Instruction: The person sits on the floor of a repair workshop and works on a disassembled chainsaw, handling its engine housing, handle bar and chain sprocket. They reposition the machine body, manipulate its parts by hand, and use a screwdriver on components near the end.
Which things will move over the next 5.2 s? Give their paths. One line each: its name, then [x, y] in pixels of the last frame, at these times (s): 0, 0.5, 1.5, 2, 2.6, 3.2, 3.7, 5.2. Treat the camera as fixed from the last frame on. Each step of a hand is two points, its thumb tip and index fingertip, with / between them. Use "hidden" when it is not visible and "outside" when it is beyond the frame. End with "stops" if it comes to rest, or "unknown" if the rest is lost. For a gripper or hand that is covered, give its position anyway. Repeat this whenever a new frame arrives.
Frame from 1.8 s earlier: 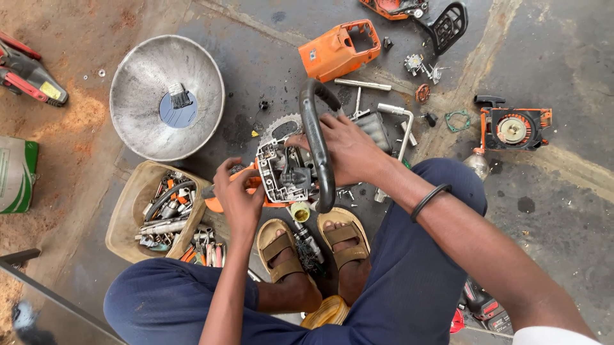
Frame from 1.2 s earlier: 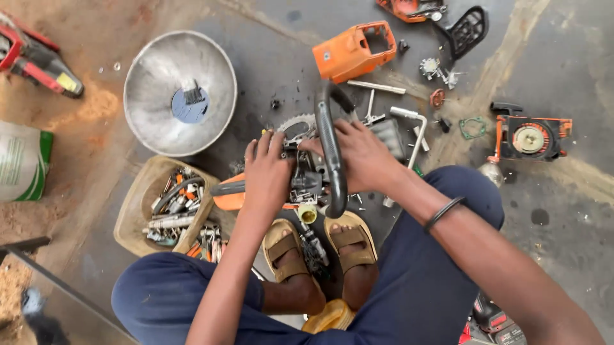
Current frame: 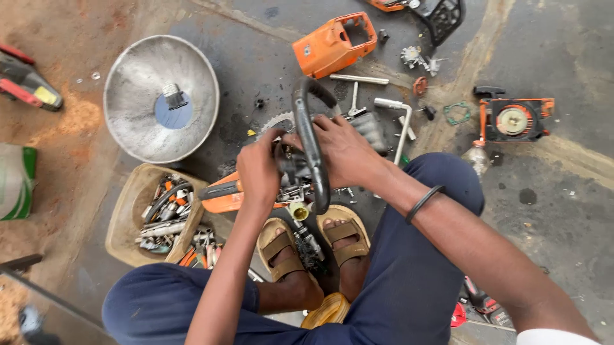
left hand: [278, 145]/[278, 140] [272, 168]/[271, 166] [260, 191]/[256, 177] [263, 185]/[262, 182] [267, 191]/[269, 173] [266, 185]/[269, 171] [268, 183]/[269, 171] [261, 188]/[262, 172]
right hand: [317, 177]/[285, 135] [316, 174]/[288, 134] [321, 177]/[292, 123] [322, 174]/[304, 138] [323, 185]/[297, 129] stops

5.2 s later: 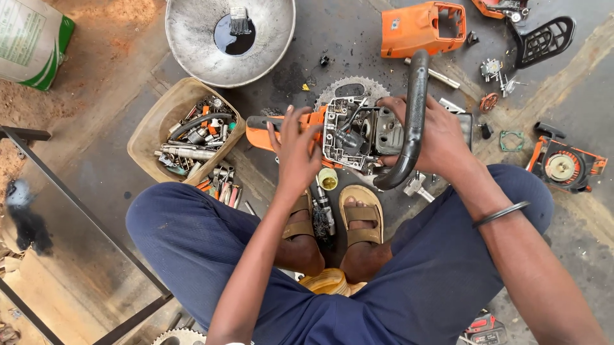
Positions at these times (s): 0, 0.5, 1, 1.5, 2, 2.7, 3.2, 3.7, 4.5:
orange chainsaw body with black handle bar: [368, 132] [366, 137] [368, 138] [370, 142] [369, 141] [368, 141] [373, 149] [357, 148] [361, 148]
left hand: [314, 149]/[322, 133] [344, 145]/[354, 121] [365, 96]/[366, 85] [349, 142]/[360, 123] [355, 117]/[352, 84] [328, 172]/[312, 120] [333, 159]/[322, 119] [327, 156]/[323, 133] [327, 153]/[325, 141]
right hand: [383, 167]/[384, 99] [382, 168]/[385, 100] [373, 171]/[381, 104] [365, 145]/[382, 95] [379, 132]/[396, 110] [389, 175]/[385, 109] [398, 181]/[404, 126] [373, 181]/[373, 123] [381, 180]/[374, 123]

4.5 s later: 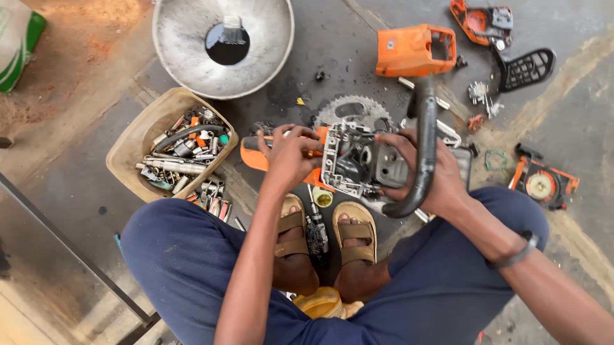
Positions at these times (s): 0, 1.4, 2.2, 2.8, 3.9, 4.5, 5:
left hand: [327, 164]/[325, 153] [319, 163]/[320, 156] [318, 164]/[321, 155] [319, 167]/[322, 157] [311, 165]/[316, 152] [310, 161]/[315, 133] [318, 173]/[316, 132]
right hand: [386, 194]/[383, 137] [355, 178]/[346, 152] [350, 161]/[340, 150] [348, 170]/[343, 161] [415, 191]/[407, 141] [386, 204]/[394, 136] [388, 203]/[392, 135]

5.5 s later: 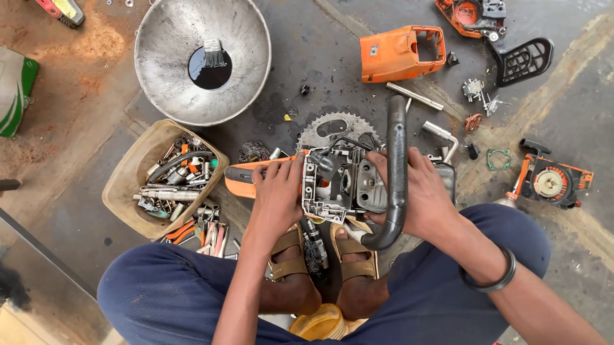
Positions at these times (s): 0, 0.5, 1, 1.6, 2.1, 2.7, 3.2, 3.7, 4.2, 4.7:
left hand: [295, 201]/[299, 153] [324, 185]/[308, 131] [326, 181]/[303, 156] [322, 185]/[301, 150] [324, 184]/[303, 152] [276, 159]/[263, 176] [279, 167]/[276, 171] [280, 167]/[274, 175] [280, 160]/[277, 155] [291, 178]/[291, 161]
right hand: [373, 221]/[373, 151] [377, 222]/[375, 154] [374, 221]/[376, 155] [373, 222]/[372, 154] [374, 221]/[374, 153] [372, 220]/[373, 153] [370, 221]/[365, 156] [368, 222]/[365, 157] stops

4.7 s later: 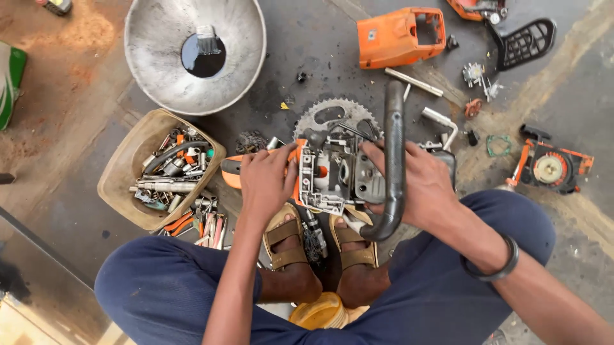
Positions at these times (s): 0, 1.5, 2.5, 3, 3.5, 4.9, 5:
orange chainsaw body with black handle bar: [345, 174] [360, 179] [365, 175] [363, 178] [357, 178] stops
left hand: [294, 162]/[294, 144] [308, 181]/[313, 171] [316, 179]/[312, 168] [313, 177]/[310, 167] [309, 170]/[313, 162] [312, 190]/[309, 180] [313, 188]/[310, 178]
right hand: [375, 212]/[368, 143] [386, 217]/[378, 147] [391, 208]/[390, 144] [390, 210]/[384, 148] [382, 217]/[376, 148] [391, 213]/[382, 141] [392, 211]/[383, 140]

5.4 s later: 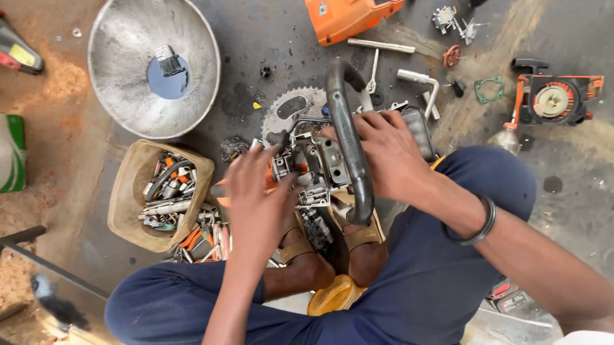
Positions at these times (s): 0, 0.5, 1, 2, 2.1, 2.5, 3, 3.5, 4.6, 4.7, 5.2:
left hand: [288, 189]/[290, 175] [308, 181]/[308, 182] [278, 142]/[276, 132] [276, 187]/[272, 177] [279, 185]/[273, 172] [281, 185]/[276, 176] [278, 183]/[281, 176] [279, 173]/[278, 168] [281, 184]/[282, 179] [277, 181]/[278, 175] [298, 164]/[296, 159]
right hand: [354, 177]/[326, 127] [353, 174]/[323, 131] [353, 188]/[323, 132] [351, 189]/[318, 126] [351, 190]/[315, 125] [355, 191]/[316, 125] [356, 192]/[317, 125] [349, 184]/[314, 116] [353, 189]/[313, 124] [353, 188]/[313, 121] [348, 187]/[309, 123]

